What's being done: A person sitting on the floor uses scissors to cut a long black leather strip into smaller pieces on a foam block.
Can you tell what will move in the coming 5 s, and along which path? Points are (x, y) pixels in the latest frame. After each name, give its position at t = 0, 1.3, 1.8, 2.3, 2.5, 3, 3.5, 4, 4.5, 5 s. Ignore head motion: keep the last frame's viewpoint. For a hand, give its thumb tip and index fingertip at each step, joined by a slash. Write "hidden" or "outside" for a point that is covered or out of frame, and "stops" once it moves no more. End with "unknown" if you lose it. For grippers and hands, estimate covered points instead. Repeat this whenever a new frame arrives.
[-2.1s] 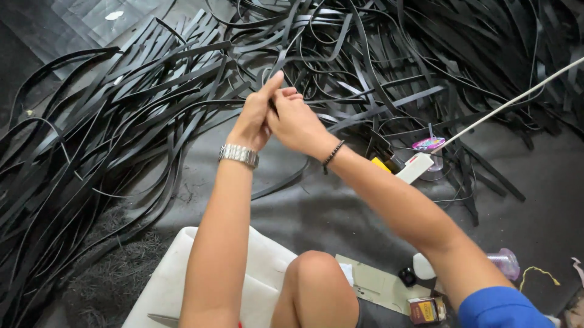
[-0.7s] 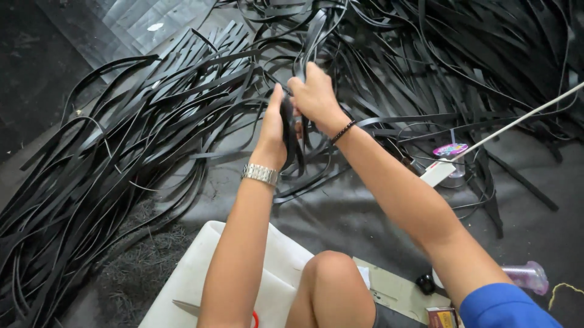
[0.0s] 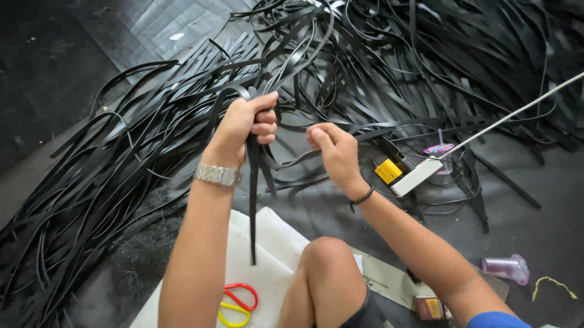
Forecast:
bunch of black leather strips: (260, 96) outside outside outside outside outside stops
left hand: (278, 91)/(262, 109) outside unknown

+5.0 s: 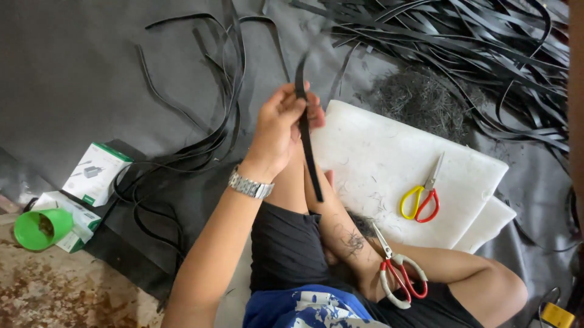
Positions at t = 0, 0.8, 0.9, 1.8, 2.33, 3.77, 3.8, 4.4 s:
long black leather strip: (302, 100) (339, 124) (338, 125) (397, 174) (374, 185) (416, 122) (419, 120) (447, 148)
left hand: (303, 100)/(306, 86) (362, 182)/(360, 168) (363, 187)/(363, 176) (443, 244)/(455, 236) (489, 217)/(480, 219) unknown

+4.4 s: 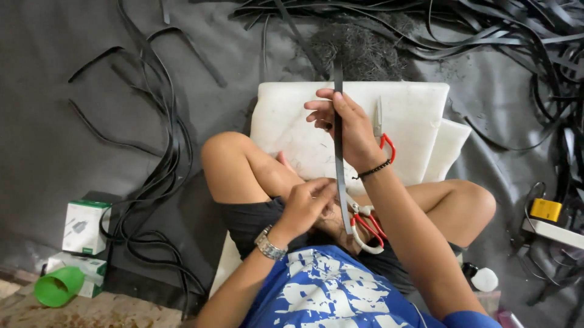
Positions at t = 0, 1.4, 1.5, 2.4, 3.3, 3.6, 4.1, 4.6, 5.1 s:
long black leather strip: (338, 91) (261, 98) (262, 99) (263, 111) (278, 115) (286, 115) (289, 121) (279, 124) (291, 127)
red and white handled scissors: (361, 221) (364, 204) (373, 204) (350, 195) (357, 203) (360, 202) (368, 198) (370, 200) (355, 202)
left hand: (335, 188)/(339, 186) (306, 166)/(291, 134) (305, 167)/(291, 136) (313, 173)/(290, 142) (322, 185)/(304, 152) (330, 191)/(315, 157) (329, 193)/(315, 157) (299, 163)/(292, 138) (319, 177)/(308, 153)
right hand: (339, 95)/(320, 91) (362, 215)/(367, 195) (365, 212)/(370, 192) (339, 207)/(339, 188) (346, 208)/(351, 202) (345, 208)/(354, 205) (345, 202)/(351, 208) (349, 206)/(350, 212) (343, 210)/(343, 201)

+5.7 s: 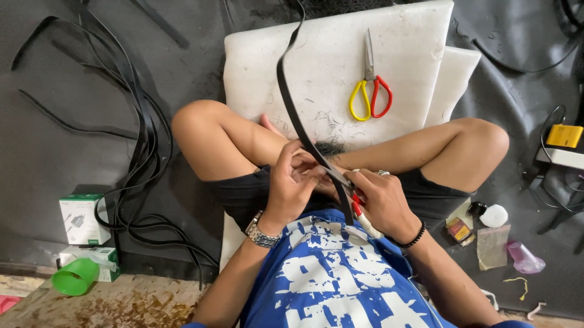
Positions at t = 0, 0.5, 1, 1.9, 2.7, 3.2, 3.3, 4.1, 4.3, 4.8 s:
red and white handled scissors: (354, 198) (354, 195) (363, 190) (369, 204) (359, 200) (357, 193) (358, 192) (382, 193) (372, 204) (357, 189)
left hand: (322, 167)/(309, 140) (327, 172)/(316, 144) (329, 175)/(317, 147) (318, 148)/(310, 132) (320, 159)/(313, 146) (326, 165)/(319, 150) (326, 166)/(320, 151) (308, 144)/(305, 132) (308, 146)/(306, 135) (313, 148)/(310, 140)
right hand: (341, 193)/(353, 189) (344, 194)/(354, 189) (346, 186)/(361, 193) (358, 203)/(358, 187) (347, 195)/(361, 194) (347, 192)/(361, 190) (346, 190)/(360, 188) (358, 190)/(363, 201) (358, 202)/(363, 189) (347, 187)/(357, 183)

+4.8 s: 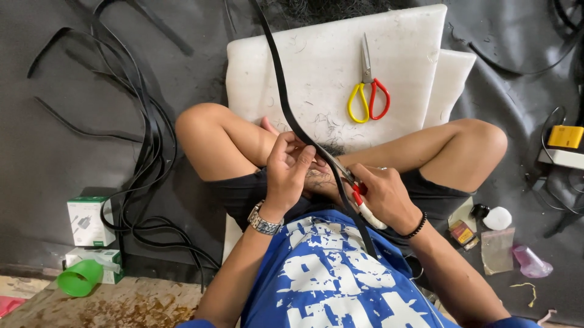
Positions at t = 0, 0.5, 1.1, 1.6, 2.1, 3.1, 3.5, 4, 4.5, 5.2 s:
long black leather strip: (287, 112) (284, 112) (294, 111) (295, 114) (297, 116) (282, 115) (286, 119) (293, 115) (294, 114) (299, 106)
red and white handled scissors: (355, 189) (351, 185) (366, 186) (357, 198) (355, 197) (372, 197) (363, 205) (358, 194) (365, 189) (381, 177)
left hand: (310, 148)/(308, 140) (309, 150)/(307, 143) (311, 149)/(310, 143) (320, 162)/(318, 155) (323, 168)/(318, 164) (306, 158)/(304, 152) (312, 163)/(309, 157) (320, 159)/(314, 150) (321, 158)/(311, 142) (304, 119)/(296, 105)
right hand: (345, 187)/(355, 182) (343, 183)/(353, 179) (347, 182)/(355, 182) (345, 197)/(347, 184) (342, 197)/(357, 193) (355, 193)/(366, 188) (350, 203)/(356, 195) (347, 192)/(360, 189) (351, 184)/(367, 187) (367, 175)/(367, 167)

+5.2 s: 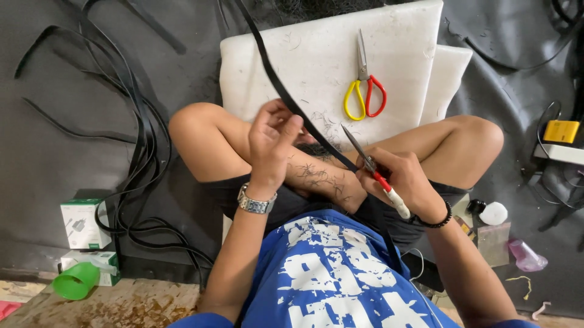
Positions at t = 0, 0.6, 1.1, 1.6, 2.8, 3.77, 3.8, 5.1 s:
long black leather strip: (292, 106) (280, 108) (283, 108) (286, 113) (287, 114) (280, 116) (281, 116) (271, 117)
red and white handled scissors: (377, 176) (369, 188) (357, 189) (353, 190) (351, 194) (349, 196) (349, 196) (361, 198)
left hand: (297, 119)/(289, 104) (308, 141)/(298, 128) (311, 150)/(302, 139) (319, 161)/(310, 150) (310, 159)/(310, 152) (307, 158)/(304, 155) (310, 159)/(306, 156) (296, 148)/(294, 141)
right hand: (362, 173)/(363, 166) (357, 193)/(360, 179) (348, 187)/(360, 186) (345, 190)/(358, 186) (339, 190)/(351, 189) (339, 194)/(351, 191) (339, 194)/(351, 190) (350, 197)/(351, 185)

